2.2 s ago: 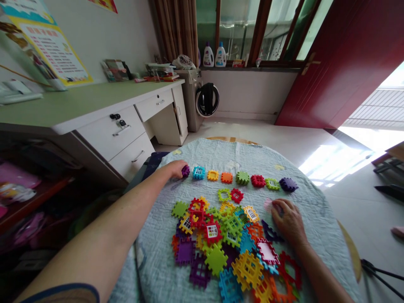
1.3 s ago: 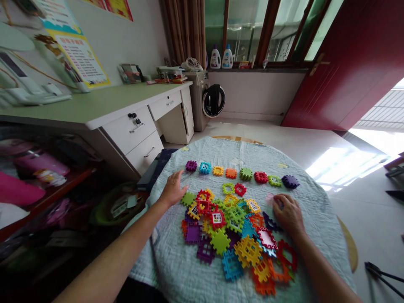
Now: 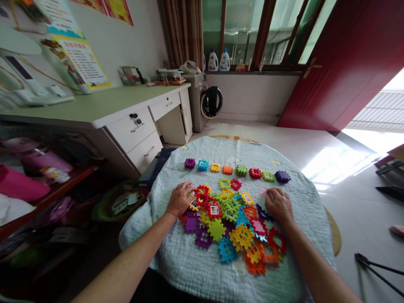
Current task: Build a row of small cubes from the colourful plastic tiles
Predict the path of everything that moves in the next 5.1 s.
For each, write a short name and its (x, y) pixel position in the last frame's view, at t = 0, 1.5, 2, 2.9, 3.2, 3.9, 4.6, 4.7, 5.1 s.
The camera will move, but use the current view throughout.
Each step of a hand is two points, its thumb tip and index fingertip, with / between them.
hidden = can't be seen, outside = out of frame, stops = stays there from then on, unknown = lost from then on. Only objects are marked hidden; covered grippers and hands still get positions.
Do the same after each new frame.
red window tile: (215, 210) (215, 212) (239, 184) (255, 171) stops
right hand: (268, 196)/(267, 193) (213, 219)/(213, 206) (240, 190)/(237, 179) (257, 177)/(253, 167) (255, 178)/(254, 167) (263, 209)/(260, 205) (239, 214)/(225, 196) (236, 213)/(224, 198) (232, 213)/(229, 201)

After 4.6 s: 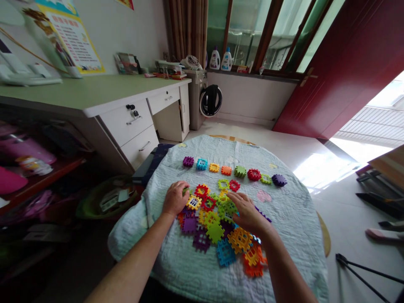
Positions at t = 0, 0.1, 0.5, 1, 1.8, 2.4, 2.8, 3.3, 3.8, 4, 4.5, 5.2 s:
green lattice tile: (227, 210) (227, 210) (230, 207) (246, 201) (248, 204) (252, 202) (246, 200) (237, 197) (255, 200) (255, 200) (255, 200) (256, 203)
right hand: (238, 215)/(224, 197) (235, 214)/(223, 199) (231, 215)/(228, 202) (241, 204)/(243, 194) (250, 211)/(252, 200) (250, 206)/(251, 197) (237, 204)/(231, 197) (232, 202)/(236, 196) (235, 202)/(234, 191) (234, 216)/(235, 205) (227, 217)/(228, 204) (251, 209)/(252, 199)

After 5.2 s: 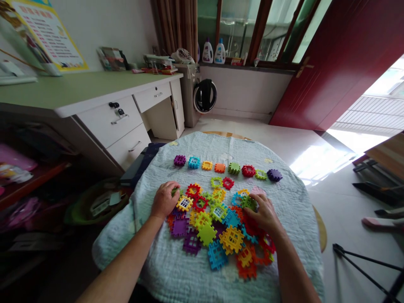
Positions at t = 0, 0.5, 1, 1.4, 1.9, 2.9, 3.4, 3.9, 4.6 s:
green lattice tile: (248, 203) (248, 204) (248, 197) (236, 167) stops
right hand: (246, 208)/(247, 197) (246, 210)/(247, 199) (246, 204)/(246, 193) (238, 173)/(237, 165) (234, 171)/(234, 164) (261, 200)/(260, 196) (263, 200)/(260, 196) (262, 200)/(261, 196) (232, 211)/(225, 204)

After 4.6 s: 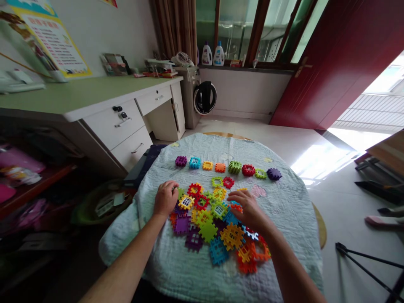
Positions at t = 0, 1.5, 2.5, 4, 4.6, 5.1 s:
blue window tile: (232, 215) (237, 198) (239, 188) (234, 194) (233, 195) (230, 188)
right hand: (232, 209)/(225, 202) (236, 195)/(233, 188) (243, 189)/(239, 188) (234, 200)/(232, 190) (234, 201)/(233, 191) (229, 194)/(229, 184)

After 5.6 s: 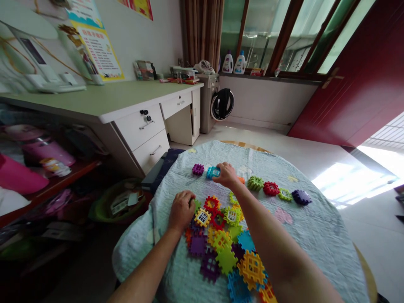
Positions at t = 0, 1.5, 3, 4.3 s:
pile of colourful plastic tiles: (230, 246) (230, 246) (230, 246) (235, 237)
left hand: (192, 201)/(195, 200) (191, 201)/(195, 200) (189, 200)/(195, 198) (241, 239)/(251, 230)
right hand: (214, 178)/(216, 169) (214, 176)/(214, 164) (287, 227)/(286, 221) (288, 227)/(287, 222)

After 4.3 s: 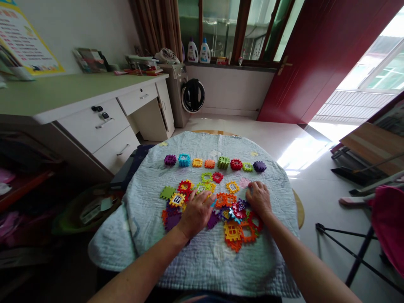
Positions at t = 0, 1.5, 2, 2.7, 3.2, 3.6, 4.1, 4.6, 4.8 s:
pile of colourful plastic tiles: (210, 210) (204, 200) (203, 198) (201, 200) (201, 200) (201, 200) (203, 204) stops
left hand: (209, 207)/(217, 197) (215, 198)/(216, 190) (214, 209)/(218, 205) (160, 183)/(159, 181) (171, 186)/(171, 183) (169, 185)/(170, 183) stops
right hand: (249, 190)/(249, 187) (249, 190)/(248, 187) (249, 190)/(248, 187) (249, 190)/(248, 187) (247, 191)/(247, 189) (207, 183)/(204, 177) (219, 189)/(216, 185) (213, 215)/(211, 213) (212, 209)/(209, 204)

